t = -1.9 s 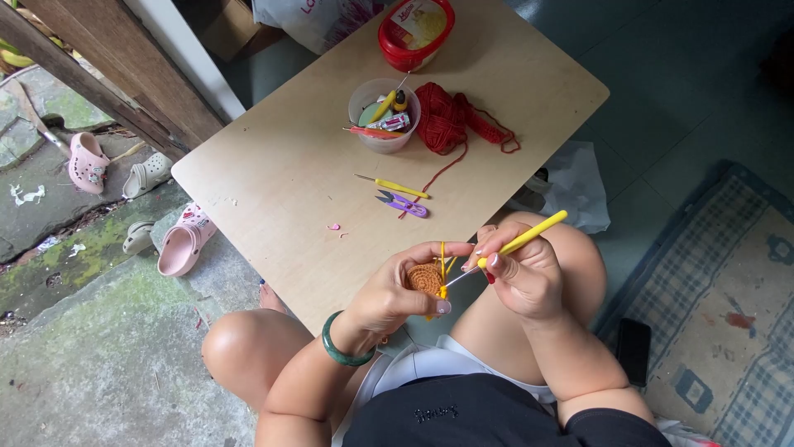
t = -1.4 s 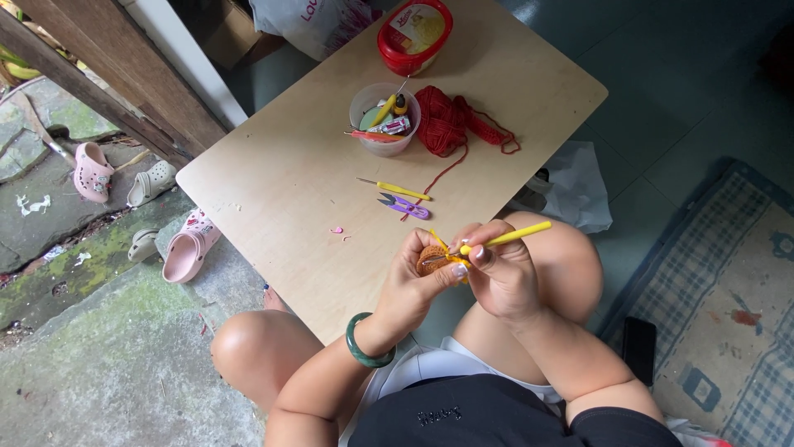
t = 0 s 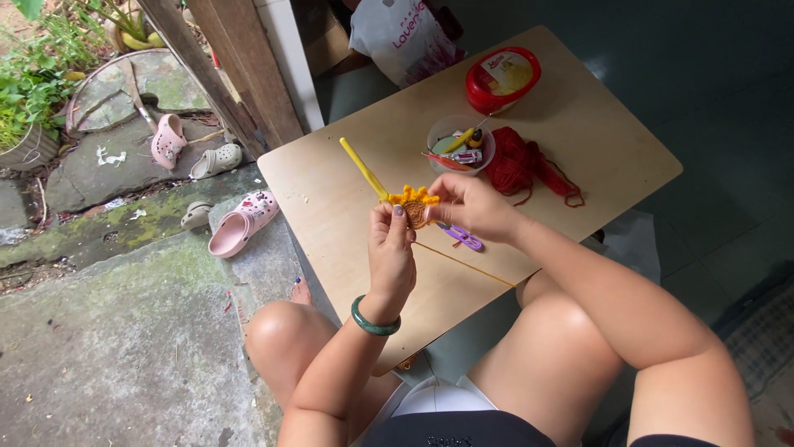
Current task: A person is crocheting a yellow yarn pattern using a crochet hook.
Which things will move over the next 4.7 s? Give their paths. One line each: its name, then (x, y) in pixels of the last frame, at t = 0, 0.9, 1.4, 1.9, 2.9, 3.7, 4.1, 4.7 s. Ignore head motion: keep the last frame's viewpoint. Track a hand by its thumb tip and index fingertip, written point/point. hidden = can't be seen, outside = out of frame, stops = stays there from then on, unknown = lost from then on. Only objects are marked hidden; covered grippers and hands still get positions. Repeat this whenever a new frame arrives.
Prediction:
yellow-handled crochet hook: (367, 173) (351, 169) (368, 165) (386, 155) (390, 162) (548, 237) (544, 291) (539, 240)
crocheted sunflower with yellow yarn: (414, 206) (404, 201) (419, 202) (433, 203) (432, 210) (504, 269) (483, 273) (492, 259)
left hand: (399, 206)/(400, 210) (388, 195)/(393, 201) (400, 201)/(403, 201) (417, 202)/(419, 201) (414, 205)/(416, 207) (504, 263)/(501, 247) (507, 286)/(509, 228) (463, 259)/(460, 245)
right hand: (421, 218)/(422, 201) (458, 192)/(452, 156) (740, 318)/(688, 284) (683, 270)/(708, 260) (395, 362)/(349, 361) (519, 243)/(516, 233) (506, 282)/(521, 272) (543, 240)/(538, 236)

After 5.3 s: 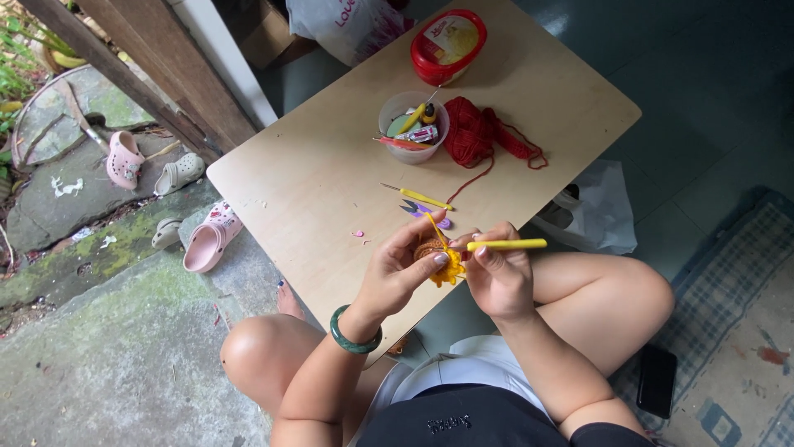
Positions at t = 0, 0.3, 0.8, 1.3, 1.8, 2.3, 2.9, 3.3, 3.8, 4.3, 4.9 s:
yellow-handled crochet hook: (496, 245) (483, 295) (492, 295) (509, 285) (517, 280) (509, 265) (507, 322) (525, 306) (526, 274) (493, 310) (515, 306)
crocheted sunflower with yellow yarn: (439, 262) (425, 271) (441, 287) (439, 280) (432, 283) (432, 282) (453, 302) (443, 294) (431, 294) (436, 282) (465, 291)
left hand: (445, 263)/(441, 211) (440, 270)/(434, 224) (446, 286)/(425, 221) (448, 284)/(410, 211) (444, 285)/(412, 210) (441, 286)/(422, 215) (465, 305)/(439, 229) (453, 298)/(428, 218) (439, 296)/(429, 222) (446, 289)/(421, 222) (453, 286)/(442, 231)
right hand: (482, 248)/(483, 245) (450, 285)/(460, 281) (468, 295)/(466, 295) (485, 286)/(479, 284) (492, 284)/(491, 277) (492, 276)/(495, 266) (479, 317)/(483, 316) (494, 303)/(490, 300) (507, 281)/(509, 274) (462, 300)/(473, 296) (487, 295)/(488, 291)

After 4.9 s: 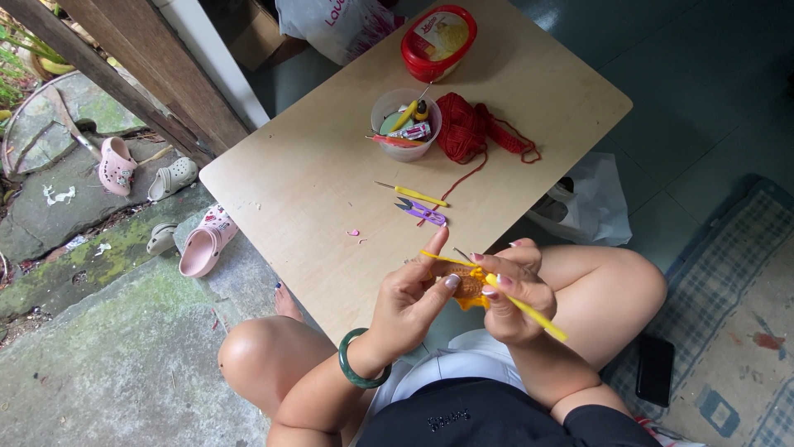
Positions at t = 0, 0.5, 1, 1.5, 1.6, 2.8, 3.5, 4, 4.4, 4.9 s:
yellow-handled crochet hook: (515, 300) (508, 249) (508, 253) (503, 255) (505, 252) (534, 276) (528, 316) (521, 337) (532, 308) (535, 308)
crocheted sunflower with yellow yarn: (465, 287) (464, 282) (464, 282) (467, 280) (465, 279) (448, 284) (438, 261) (448, 267) (451, 275) (450, 284)
left hand: (453, 282)/(442, 226) (458, 283)/(439, 215) (458, 283)/(427, 208) (460, 283)/(427, 210) (459, 281)/(431, 210) (436, 279)/(425, 223) (435, 271)/(435, 248) (447, 288)/(439, 271) (443, 278)/(417, 234) (438, 290)/(418, 246)
right hand: (487, 290)/(488, 286) (495, 255)/(493, 248) (489, 258)/(488, 254) (487, 262)/(484, 257) (489, 258)/(486, 255) (497, 285)/(489, 280) (483, 307)/(487, 300) (481, 315)/(488, 321) (500, 305)/(483, 298) (497, 297)/(510, 300)

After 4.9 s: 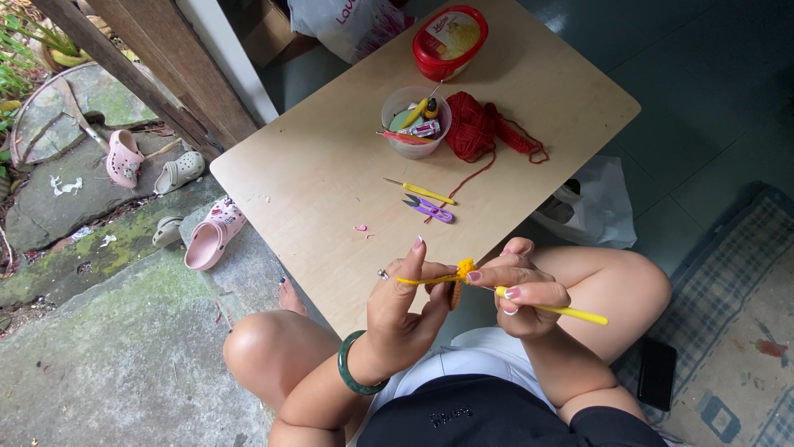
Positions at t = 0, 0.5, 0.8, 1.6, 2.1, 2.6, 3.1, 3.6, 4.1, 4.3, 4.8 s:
yellow-handled crochet hook: (541, 305) (502, 243) (498, 239) (539, 293) (516, 345) (511, 342) (503, 338) (513, 328) (519, 330) (513, 331) (526, 310)
crocheted sunflower with yellow yarn: (457, 279) (454, 279) (455, 280) (450, 279) (459, 284) (469, 276) (461, 274) (465, 299) (451, 276) (444, 266) (449, 262)
left hand: (444, 285)/(426, 240) (450, 275)/(404, 216) (449, 278)/(404, 217) (443, 281)/(411, 227) (448, 288)/(427, 249) (449, 302)/(436, 264) (454, 290)/(417, 237) (459, 314)/(443, 209) (451, 281)/(402, 197) (440, 274)/(398, 209) (441, 260)/(429, 223)
right hand: (503, 294)/(516, 297) (511, 248)/(505, 249) (508, 245)/(501, 245) (500, 283)/(511, 287) (479, 301)/(494, 325) (484, 297)/(496, 329) (470, 293)/(482, 320) (479, 318)/(482, 321) (485, 309)/(487, 312) (481, 308)/(483, 312) (486, 293)/(492, 293)

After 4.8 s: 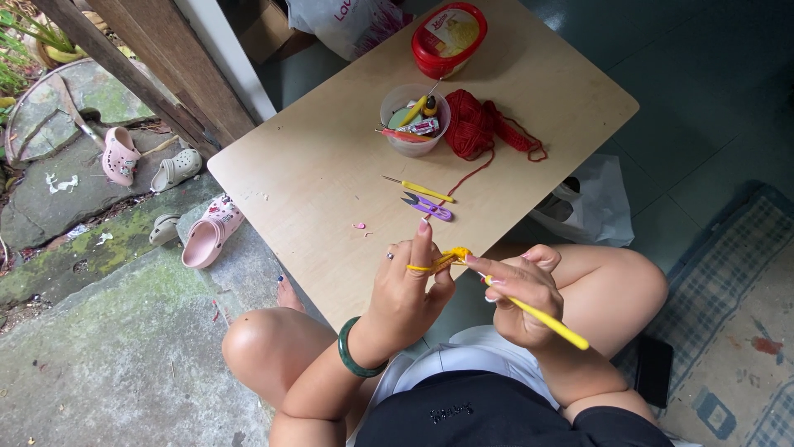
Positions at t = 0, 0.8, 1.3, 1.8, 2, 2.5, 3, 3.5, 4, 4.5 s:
yellow-handled crochet hook: (526, 307) (539, 294) (530, 272) (529, 303) (530, 290) (518, 304) (532, 273) (541, 268) (528, 276) (501, 314)
crocheted sunflower with yellow yarn: (449, 258) (443, 262) (448, 265) (454, 290) (453, 277) (464, 290) (449, 279) (446, 285) (460, 288) (461, 290)
left hand: (441, 257)/(430, 219) (440, 265)/(414, 198) (458, 273)/(424, 194) (467, 299)/(450, 211) (467, 288)/(447, 219) (467, 290)/(450, 224) (453, 280)/(437, 217) (454, 282)/(444, 222) (465, 291)/(451, 226) (468, 286)/(454, 233)
right hand: (487, 290)/(492, 289) (498, 281)/(500, 283) (508, 272)/(508, 270) (498, 302)/(491, 299) (502, 292)/(489, 288) (492, 296)/(481, 301) (512, 276)/(507, 277) (519, 273)/(512, 274) (507, 279)/(500, 280) (470, 297)/(466, 303)

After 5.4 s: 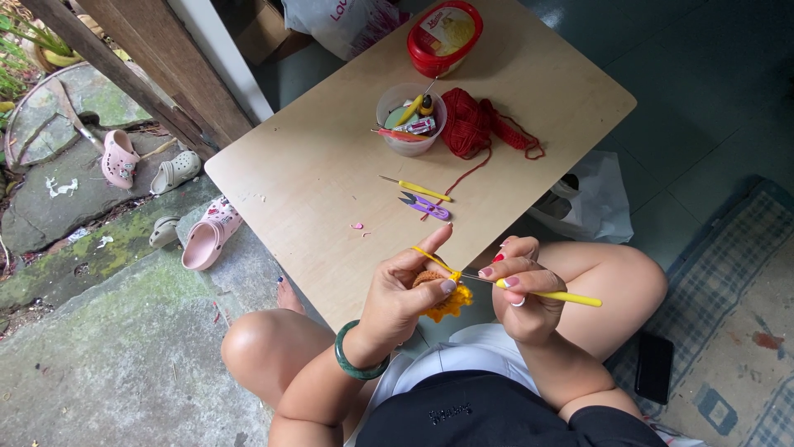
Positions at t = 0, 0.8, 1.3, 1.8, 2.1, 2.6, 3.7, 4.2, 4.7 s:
yellow-handled crochet hook: (536, 291) (503, 300) (532, 273) (522, 259) (529, 239) (544, 254) (506, 347) (529, 330) (526, 328)
crocheted sunflower with yellow yarn: (440, 294) (452, 277) (460, 283) (478, 283) (463, 283) (448, 283) (478, 295) (468, 304) (455, 264)
left hand: (449, 289)/(440, 229) (463, 277)/(446, 226) (462, 280)/(461, 244) (470, 280)/(468, 242) (456, 279)/(450, 229) (449, 282)/(449, 273) (472, 311)/(466, 262) (461, 313)/(452, 234) (443, 270)/(450, 224)
right hand: (510, 293)/(502, 294) (474, 285)/(462, 292) (499, 276)/(492, 279) (513, 263)/(508, 268) (513, 249)/(504, 252) (513, 269)/(503, 276) (483, 321)/(473, 323) (496, 332)/(485, 318) (488, 320)/(485, 305)

